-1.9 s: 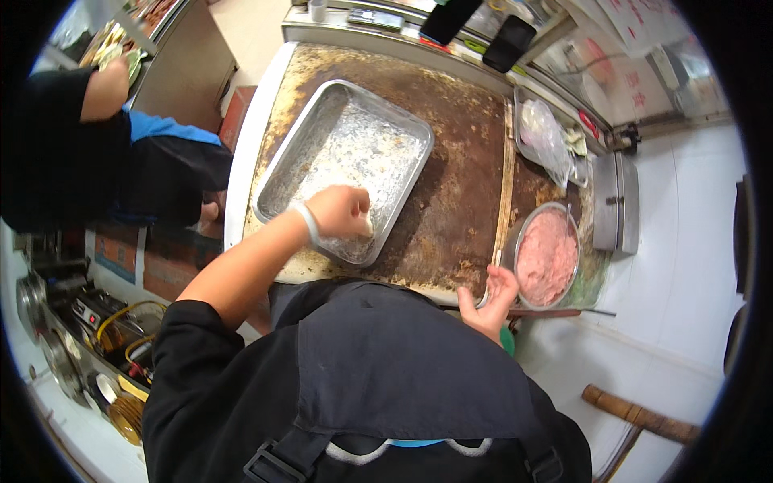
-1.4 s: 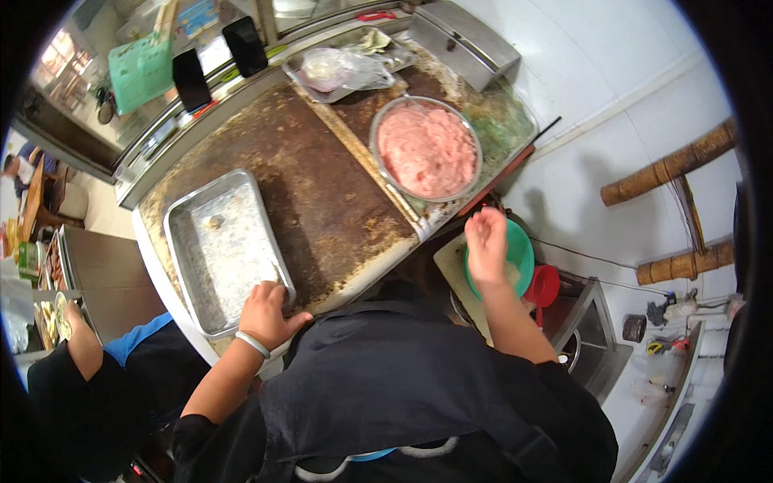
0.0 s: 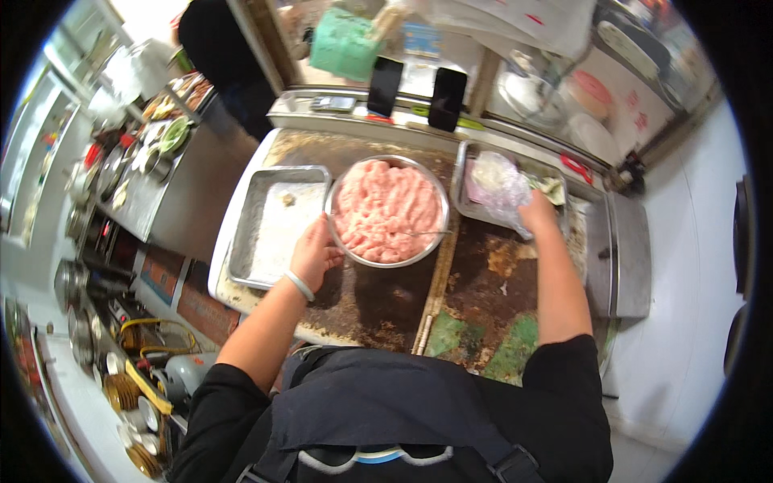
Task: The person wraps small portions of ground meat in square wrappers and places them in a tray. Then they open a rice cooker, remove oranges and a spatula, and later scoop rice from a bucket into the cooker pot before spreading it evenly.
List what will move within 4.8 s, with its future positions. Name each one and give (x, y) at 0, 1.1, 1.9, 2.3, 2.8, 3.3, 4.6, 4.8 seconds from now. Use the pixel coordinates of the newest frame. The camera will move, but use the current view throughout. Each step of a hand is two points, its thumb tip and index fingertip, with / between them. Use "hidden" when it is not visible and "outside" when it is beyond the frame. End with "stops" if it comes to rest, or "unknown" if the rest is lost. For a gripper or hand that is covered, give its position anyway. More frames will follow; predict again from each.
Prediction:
clear plastic bag: (500, 190) (337, 314) (360, 289) (364, 303) (371, 298) (375, 309) (384, 306) (382, 296)
stack of square dough wrappers: (489, 175) hidden (361, 297) (365, 305) (365, 305) (364, 306) (394, 315) (422, 289)
left hand: (321, 219)/(334, 221) (348, 349)/(378, 324) (351, 326)/(364, 318) (333, 311)/(328, 307) (346, 291)/(350, 276) (353, 283)/(358, 288) (350, 292)/(349, 288) (339, 301)/(335, 295)
right hand: (521, 207)/(532, 195) (381, 336)/(375, 316) (371, 314)/(375, 310) (408, 322)/(404, 305) (380, 318)/(390, 292) (371, 318)/(381, 303) (399, 323)/(403, 307) (438, 295)/(435, 276)

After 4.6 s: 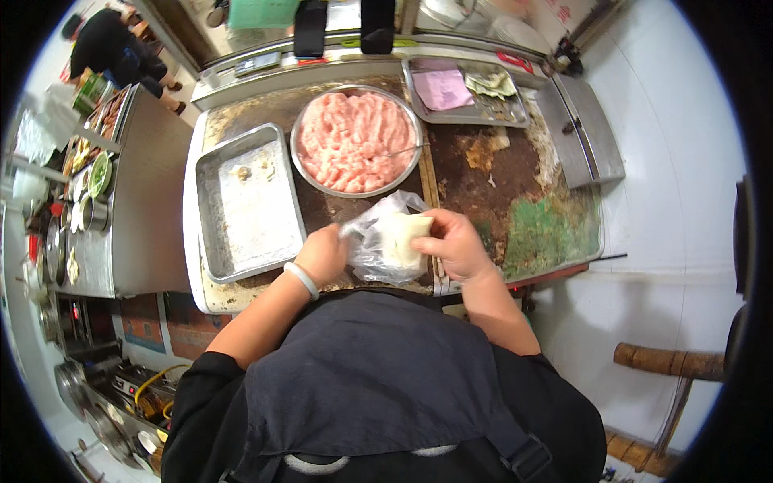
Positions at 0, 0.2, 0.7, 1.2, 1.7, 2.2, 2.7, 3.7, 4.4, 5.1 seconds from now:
clear plastic bag: (385, 239) (379, 229) (349, 271) (349, 271) (369, 264) (364, 230) stops
stack of square dough wrappers: (406, 238) (421, 203) (288, 218) (242, 221) (376, 231) (364, 237) (364, 244) (364, 244) (354, 240) (363, 237)
thin metal filling spatula: (406, 150) (406, 150) (406, 150) (406, 150) (406, 150) (406, 150) (403, 151) (378, 183) (392, 198) (392, 198)
left hand: (345, 239)/(341, 236) (338, 252)/(330, 249) (240, 212)/(286, 192) (203, 222)/(248, 191) (352, 268)/(346, 251) (351, 257)/(351, 234) (360, 261)/(368, 226) (365, 249)/(360, 244) (355, 265)/(345, 218) (360, 253)/(359, 246)
right hand: (415, 243)/(412, 227) (440, 202)/(429, 186) (288, 211)/(285, 194) (251, 241)/(244, 223) (382, 220)/(377, 212) (370, 243)/(389, 220) (416, 147)/(422, 140) (403, 186)/(391, 188) (374, 243)/(371, 226) (376, 258)/(374, 238)

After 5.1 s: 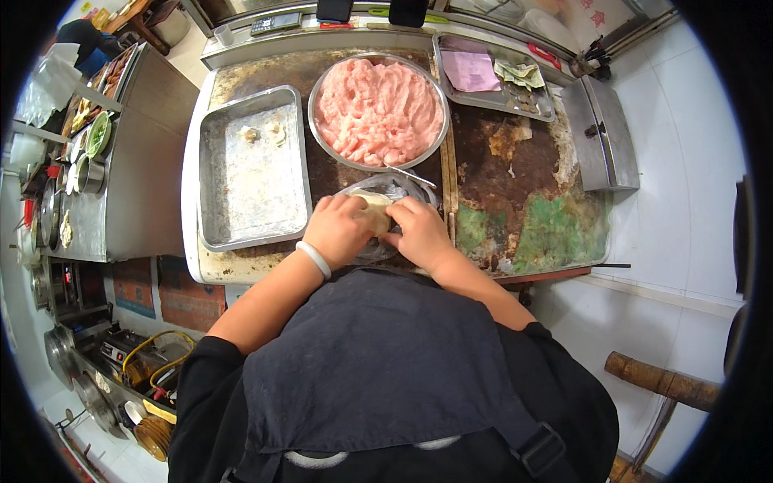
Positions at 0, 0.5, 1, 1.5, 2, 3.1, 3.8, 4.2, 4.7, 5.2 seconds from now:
stack of square dough wrappers: (374, 214) (375, 213) (376, 226) (375, 217) (379, 219) (377, 241) stops
left hand: (370, 231)/(370, 223) (370, 232)/(369, 227) (361, 219)/(349, 210) (368, 240)/(367, 235) (375, 238)/(370, 237) (370, 229)/(370, 226) (364, 228)/(362, 227) (366, 216)/(364, 214) stops
right hand: (386, 237)/(386, 217) (392, 236)/(396, 223) (387, 234)/(387, 218) (383, 234)/(388, 230) (397, 229)/(402, 222) (377, 227)/(376, 228) (377, 225)/(376, 229) (369, 232)/(372, 224) (366, 229)/(372, 229) (372, 227)/(375, 231)

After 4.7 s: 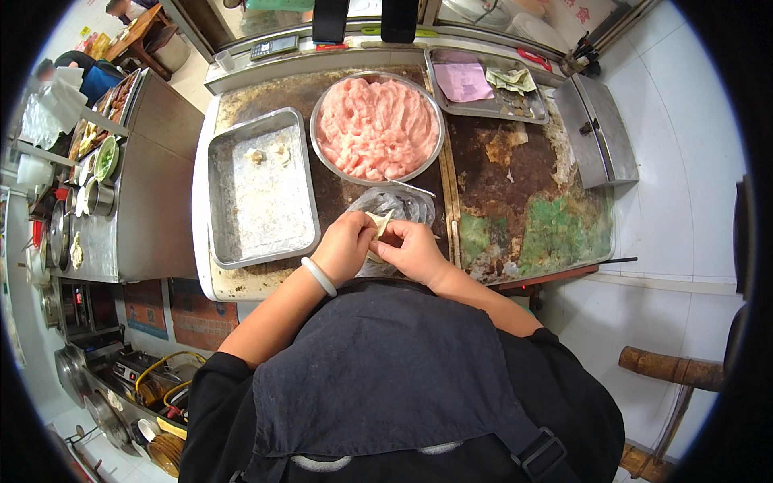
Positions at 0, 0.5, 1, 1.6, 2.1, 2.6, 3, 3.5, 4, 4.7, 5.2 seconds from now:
thin metal filling spatula: (413, 187) (413, 187) (413, 187) (413, 187) (413, 187) (413, 187) (413, 187) (413, 187) (415, 189) (403, 180) (393, 203)
single square dough wrapper: (379, 222) (379, 223) (378, 222) (379, 221) (381, 222) (379, 225) (382, 227) (373, 228) (335, 221) (361, 222) (360, 203)
left hand: (371, 230)/(369, 230) (371, 232)/(369, 229) (372, 234)/(371, 232) (372, 233)/(370, 232) (364, 225)/(362, 224) (361, 221)/(359, 217) (374, 239)/(376, 219) (356, 223)/(356, 215) (327, 204)/(338, 212) (365, 235)/(362, 228) (349, 200)/(344, 185)
right hand: (372, 241)/(378, 242) (377, 239)/(381, 244) (378, 237)/(380, 238) (379, 241)/(384, 237) (381, 238)/(385, 237) (385, 238)/(388, 236) (383, 239)/(383, 233) (392, 238)/(393, 236) (417, 203)/(422, 194) (441, 165)/(423, 179) (431, 184)/(411, 201)

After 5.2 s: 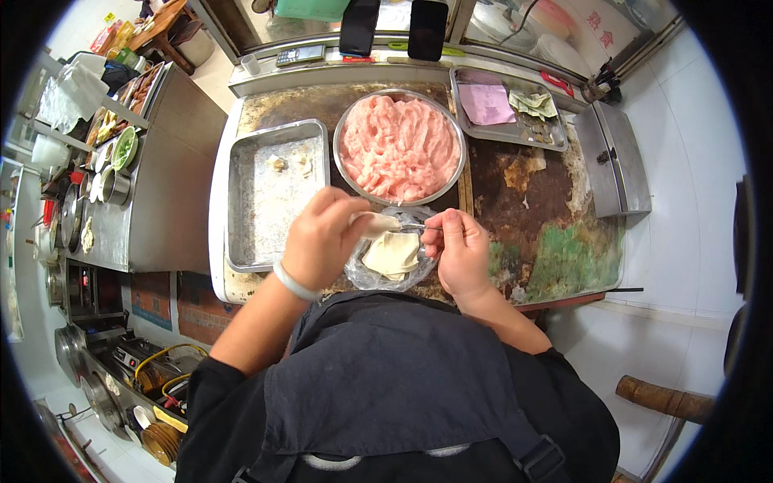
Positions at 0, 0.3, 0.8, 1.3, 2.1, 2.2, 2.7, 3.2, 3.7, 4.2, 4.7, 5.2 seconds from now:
thin metal filling spatula: (411, 226) (394, 237) (435, 197) (414, 201) (440, 219) (437, 221) (405, 245) (408, 235) (399, 246) (409, 191) (401, 199) (420, 228)
single square dough wrapper: (379, 223) (368, 232) (309, 200) stops
single square dough wrapper: hidden hidden hidden hidden hidden hidden (392, 253) (358, 215) (376, 239) (305, 191) (310, 184) (310, 184)
left hand: (369, 220)/(365, 205) (367, 240)/(365, 223) (326, 223)/(325, 202) (396, 266)/(396, 259) (400, 266)/(397, 262) (397, 264)/(394, 261) (392, 252)/(389, 248) (347, 214)/(355, 210) (371, 247)/(370, 235) (327, 223)/(323, 191) (402, 268)/(397, 266) (368, 244)/(371, 238)
right hand: (449, 209)/(428, 223) (426, 237)/(407, 243) (458, 202)/(455, 204) (444, 190)/(433, 200) (477, 212)/(460, 220) (477, 213)/(459, 221) (436, 234)/(424, 244) (442, 225)/(428, 236) (430, 238)/(413, 247) (434, 200)/(430, 202) (430, 192)/(416, 201) (456, 221)/(441, 230)

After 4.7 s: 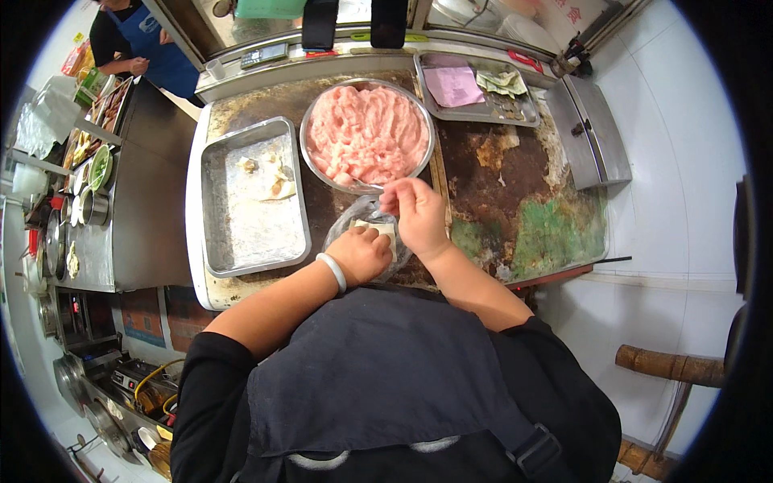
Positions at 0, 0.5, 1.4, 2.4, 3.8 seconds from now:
thin metal filling spatula: (373, 187) (396, 215) (405, 212) (381, 223) (393, 188)
single square dough wrapper: hidden (360, 235) (370, 230) (348, 227) (286, 175)
left hand: (382, 258)/(376, 256) (345, 236)/(347, 230) (371, 261)/(368, 257) (326, 217)/(335, 214) (360, 257)/(349, 245)
right hand: (401, 177)/(388, 187) (431, 204)/(417, 215) (439, 203)/(425, 212) (413, 213)/(402, 223) (411, 196)/(413, 195)

